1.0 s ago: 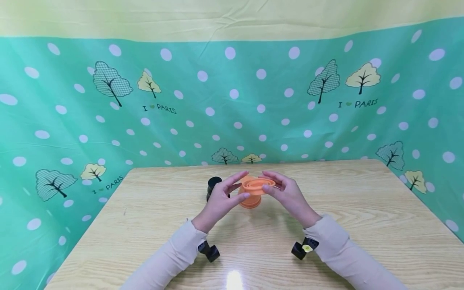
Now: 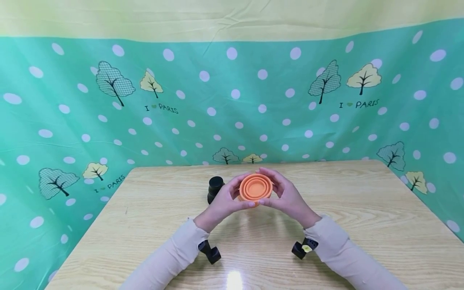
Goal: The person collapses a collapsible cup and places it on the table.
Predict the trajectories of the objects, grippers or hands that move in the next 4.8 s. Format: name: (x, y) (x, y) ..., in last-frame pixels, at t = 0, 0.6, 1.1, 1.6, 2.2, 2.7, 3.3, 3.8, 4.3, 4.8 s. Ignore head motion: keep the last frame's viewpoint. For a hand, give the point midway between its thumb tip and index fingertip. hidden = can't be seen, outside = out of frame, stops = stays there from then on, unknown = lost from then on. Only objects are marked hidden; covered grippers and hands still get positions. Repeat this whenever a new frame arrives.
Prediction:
orange collapsible cup: (256, 188) (257, 189) (266, 188) (285, 184) (291, 185) (298, 190) (301, 192) stops
left hand: (252, 189) (253, 189) (254, 187) (250, 181) stops
right hand: (257, 185) (256, 187) (264, 188) (282, 184) (289, 185) (295, 189) (299, 192) stops

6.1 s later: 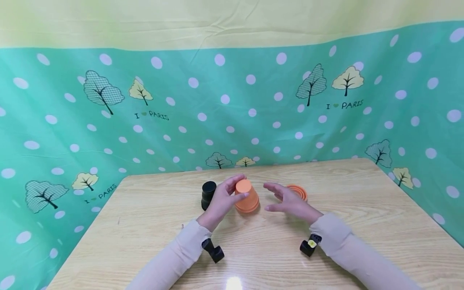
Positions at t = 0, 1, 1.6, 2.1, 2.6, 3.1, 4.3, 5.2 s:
orange collapsible cup: (246, 197) (251, 197) (252, 197) (252, 197) (253, 195) (253, 198) (253, 204) (254, 202)
left hand: (244, 185) (249, 186) (250, 187) (250, 188) (242, 179) (243, 188) (248, 193) (247, 192)

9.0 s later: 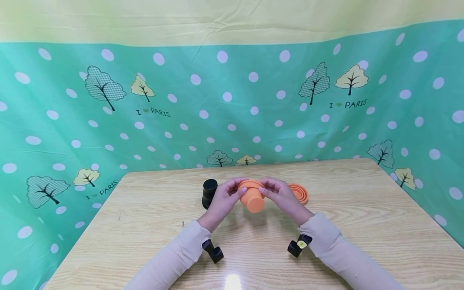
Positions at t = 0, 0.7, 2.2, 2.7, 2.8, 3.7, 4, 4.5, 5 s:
orange collapsible cup: (252, 196) (253, 202) (250, 203) (251, 203) (251, 200) (251, 196) (251, 202) (251, 205) (250, 199)
right hand: (254, 188) (248, 192) (249, 192) (250, 194) (251, 191) (253, 188) (248, 193) (247, 198) (251, 190)

